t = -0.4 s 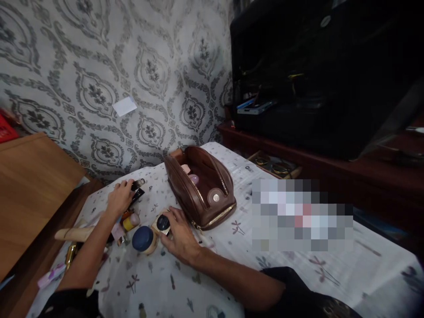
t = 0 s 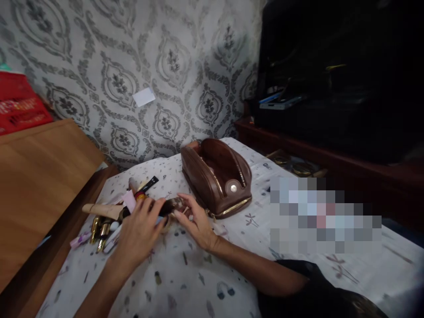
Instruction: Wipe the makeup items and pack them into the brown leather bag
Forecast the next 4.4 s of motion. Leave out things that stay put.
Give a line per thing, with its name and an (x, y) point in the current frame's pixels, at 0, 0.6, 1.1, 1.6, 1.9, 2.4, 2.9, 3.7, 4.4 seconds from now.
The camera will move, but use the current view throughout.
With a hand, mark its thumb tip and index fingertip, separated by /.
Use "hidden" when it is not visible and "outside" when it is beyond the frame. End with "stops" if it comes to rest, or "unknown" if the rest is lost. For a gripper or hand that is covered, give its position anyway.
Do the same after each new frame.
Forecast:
light blue cloth: (160, 222) (158, 235) (149, 238) (135, 250) (139, 234) (143, 247) (148, 257) (147, 249) (145, 248)
black bottle with silver pump: (170, 207) (167, 216) (164, 221) (156, 214) (151, 225) (154, 230) (161, 239) (159, 232) (157, 233)
left hand: (164, 213)/(166, 199) (154, 220)/(154, 228) (140, 216)/(143, 218) (127, 211)/(137, 210) (125, 218)/(131, 206) (141, 240)/(145, 218) (148, 247)/(153, 230) (145, 237)/(149, 223) (143, 239)/(147, 223)
right hand: (176, 211)/(177, 195) (174, 210)/(174, 212) (165, 225)/(168, 215) (166, 216)/(166, 215) (162, 224)/(163, 225) (163, 223)/(170, 239) (160, 268)/(162, 256) (157, 248)/(165, 236) (154, 243)/(162, 234)

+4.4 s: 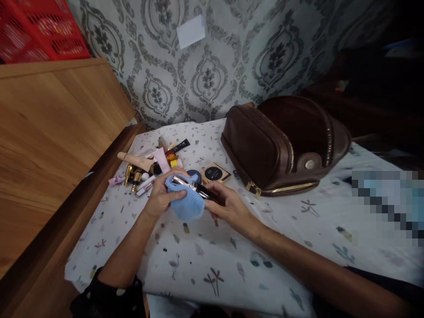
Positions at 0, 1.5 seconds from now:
light blue cloth: (187, 202) (203, 215)
left hand: (187, 193)/(188, 179) (200, 200)/(205, 183)
right hand: (199, 200)/(202, 194) (210, 184)/(204, 204)

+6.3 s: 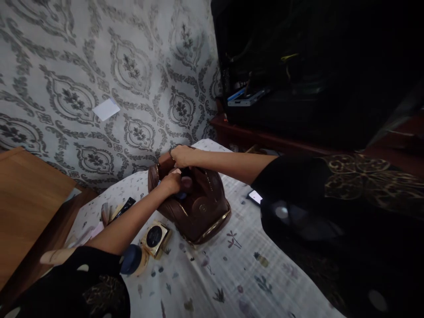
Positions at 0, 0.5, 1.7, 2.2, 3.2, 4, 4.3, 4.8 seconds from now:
light blue cloth: (182, 194) (182, 195) (104, 273) (130, 263) (127, 271) (110, 261) (112, 262) (111, 266)
left hand: (187, 188)/(181, 181) (186, 184)/(181, 178) (103, 258)/(109, 259) (139, 268)/(129, 247) (137, 278)/(130, 250) (111, 263)/(111, 249) (113, 263)/(115, 252) (112, 268)/(117, 269)
right hand: (179, 168)/(175, 162) (179, 166)/(173, 162) (154, 253)/(148, 238) (155, 252)/(150, 233) (155, 257)/(149, 236) (150, 266)/(143, 246) (149, 268)/(142, 247) (150, 261)/(143, 245)

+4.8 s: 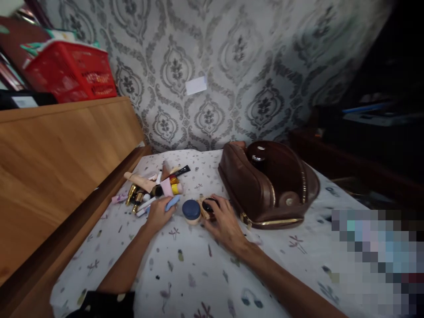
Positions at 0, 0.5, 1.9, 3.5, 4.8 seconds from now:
pink tube: (167, 187) (171, 190) (196, 194) stops
peach tube with dark cap: (141, 182) (141, 182) (141, 180) (163, 179) (163, 179)
left hand: (173, 205)/(174, 207) (173, 212)/(176, 214) (150, 190)/(151, 181) unknown
right hand: (205, 217)/(203, 202) (206, 216)/(204, 203) (205, 215)/(204, 204) (206, 215)/(204, 200) (196, 221)/(196, 212)

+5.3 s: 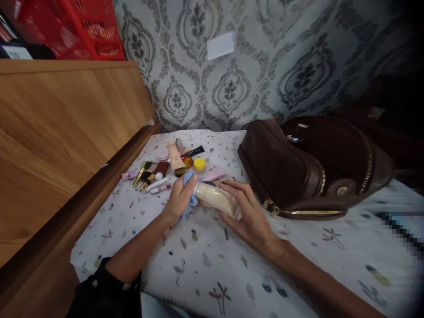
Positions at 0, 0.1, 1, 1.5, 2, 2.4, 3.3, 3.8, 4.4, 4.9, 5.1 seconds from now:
light blue cloth: (189, 192) (188, 192) (188, 185) (181, 183) (182, 184) (185, 184) (188, 182) (188, 191) (207, 190) (199, 190) (207, 196)
cream tube with white cap: (218, 200) (218, 199) (214, 201) (204, 200) (207, 207) (211, 205) (205, 218) (205, 212) (227, 195) (213, 208) (222, 203)
left hand: (198, 174)/(194, 188) (196, 173)/(193, 188) (191, 175)/(196, 186) (186, 168)/(184, 186) (187, 172)/(185, 189) (190, 173)/(187, 190) (183, 173)/(185, 191) (185, 171)/(195, 177) (211, 195)/(220, 180) (204, 184)/(205, 183) (215, 195)/(216, 194)
right hand: (220, 208)/(218, 187) (221, 206)/(219, 188) (220, 197)/(223, 208) (213, 211)/(211, 200) (217, 198)/(209, 205) (209, 214)/(212, 199) (212, 213)/(198, 213) (210, 221)/(201, 200) (230, 190)/(222, 185) (218, 202)/(207, 192) (224, 195)/(215, 191)

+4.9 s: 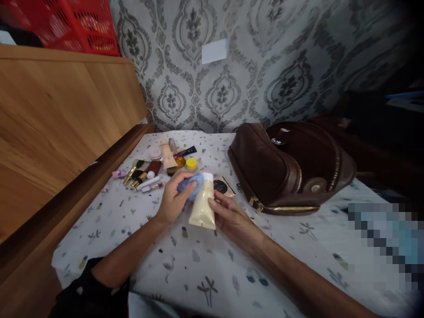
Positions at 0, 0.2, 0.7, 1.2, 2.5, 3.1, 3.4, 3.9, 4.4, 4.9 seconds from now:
light blue cloth: (190, 186) (198, 192) (198, 196) (225, 231) (206, 204) (202, 202) (195, 199) (183, 194) (186, 195) (185, 197)
cream tube with white cap: (203, 203) (212, 198) (224, 200) (225, 200) (225, 214) (221, 211) (220, 221) (203, 199) (208, 198) (212, 190)
left hand: (195, 180)/(196, 180) (206, 191)/(207, 190) (205, 191)/(206, 191) (233, 237)/(237, 232) (214, 203)/(214, 199) (209, 200)/(209, 197) (203, 191)/(208, 178) (186, 172)/(187, 182) (186, 172)/(182, 188) (184, 171)/(185, 186)
right hand: (208, 197)/(198, 189) (214, 191)/(206, 188) (224, 183)/(215, 195) (225, 183)/(218, 198) (220, 186)/(212, 195) (219, 186)/(213, 190) (211, 191)/(205, 197) (204, 208)/(202, 190) (208, 201)/(204, 190) (220, 192)/(212, 185)

